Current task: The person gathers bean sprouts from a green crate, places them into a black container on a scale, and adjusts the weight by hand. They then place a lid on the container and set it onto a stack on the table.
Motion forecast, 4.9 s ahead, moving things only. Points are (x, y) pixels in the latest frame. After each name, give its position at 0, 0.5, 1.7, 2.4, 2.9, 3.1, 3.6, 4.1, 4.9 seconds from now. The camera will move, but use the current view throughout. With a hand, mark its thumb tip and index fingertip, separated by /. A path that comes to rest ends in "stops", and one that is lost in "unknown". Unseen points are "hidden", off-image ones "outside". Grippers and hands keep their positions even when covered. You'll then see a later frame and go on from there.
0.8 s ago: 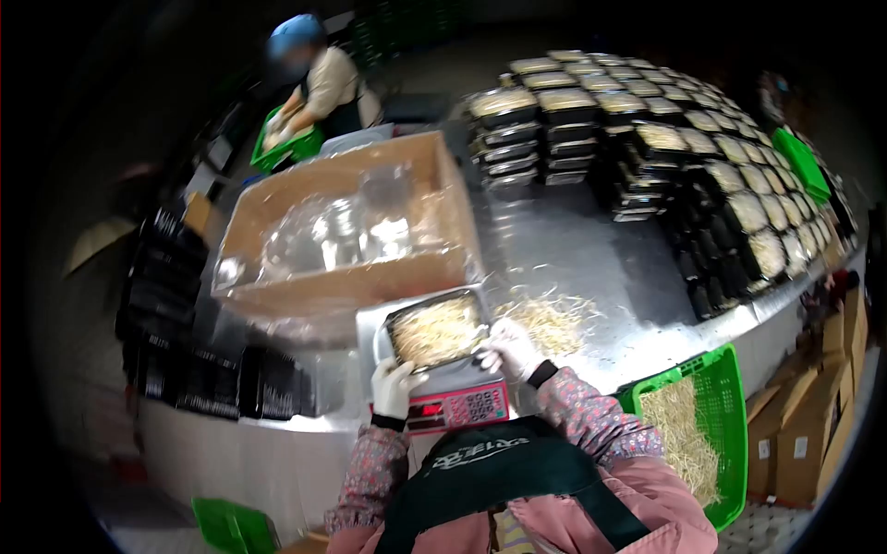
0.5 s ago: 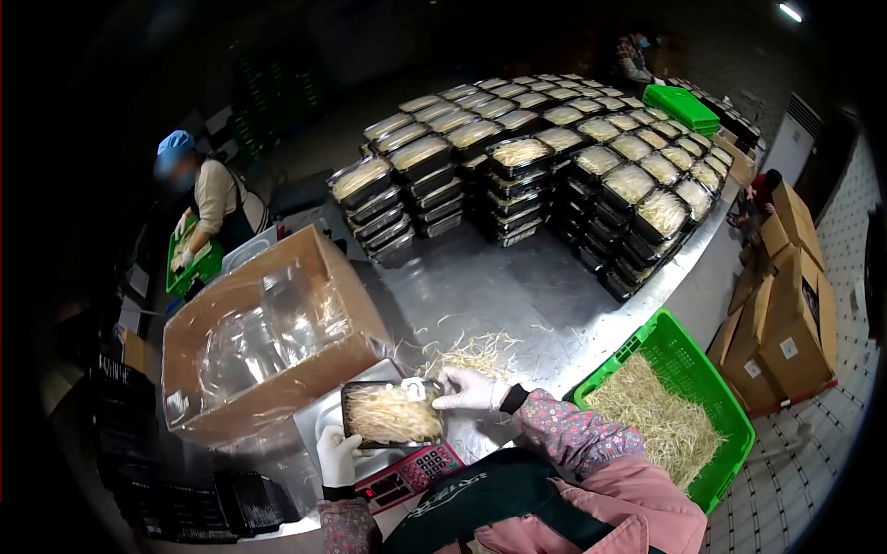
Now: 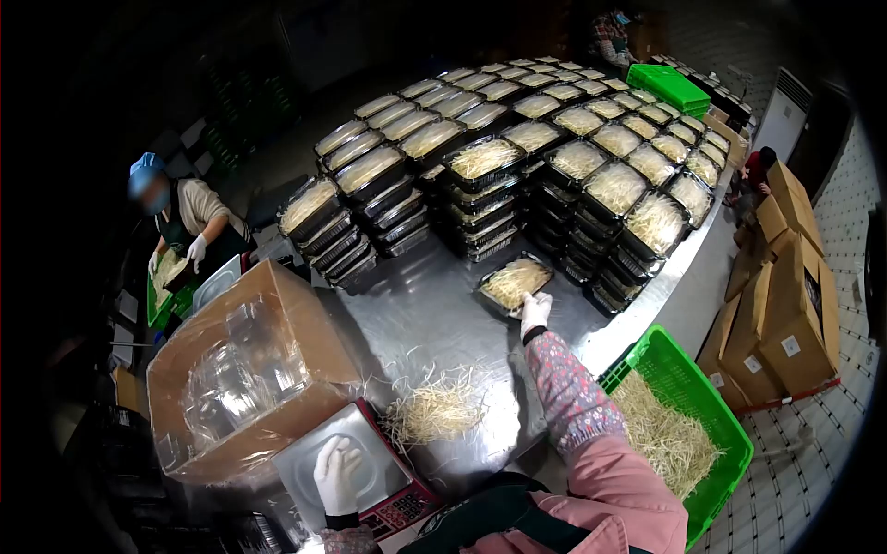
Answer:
lidded black container of bean sprouts: (514, 283) (515, 262) stops
empty black plastic container: hidden hidden (218, 538) (477, 390) stops
left hand: (335, 453)/(336, 438) (284, 513)/(266, 508) (239, 547)/outside (468, 424)/(478, 417) (596, 448)/(607, 416) (632, 445)/(641, 419) (617, 432)/(607, 418) (593, 426)/(568, 442) (582, 424)/(571, 436)
right hand: (524, 293)/(534, 291) (522, 280)/(521, 285) (370, 538)/(350, 524) (484, 519)/(481, 506) (643, 504)/(676, 468) (638, 491)/(642, 466) (692, 450)/(702, 430) (600, 413)/(607, 417) (609, 419)/(607, 430)

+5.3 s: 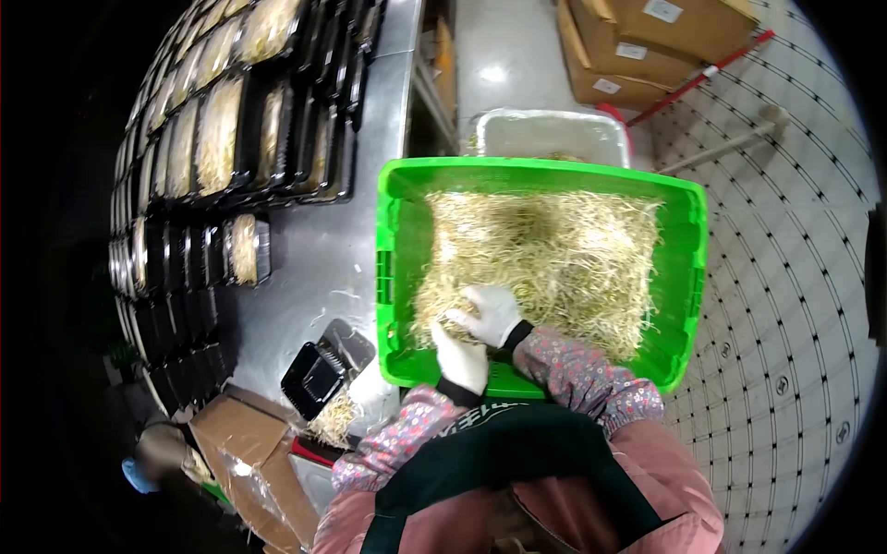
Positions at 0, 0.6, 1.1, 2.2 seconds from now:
bunch of bean sprouts: (459, 305) (596, 302) (588, 290) (585, 307)
left hand: (482, 337)/(433, 314) (523, 315)/(540, 301) (562, 318)/(556, 288) (563, 328)/(572, 273)
right hand: (449, 317)/(469, 303) (568, 389)/(591, 341) (604, 313)/(611, 279) (605, 324)/(596, 283)

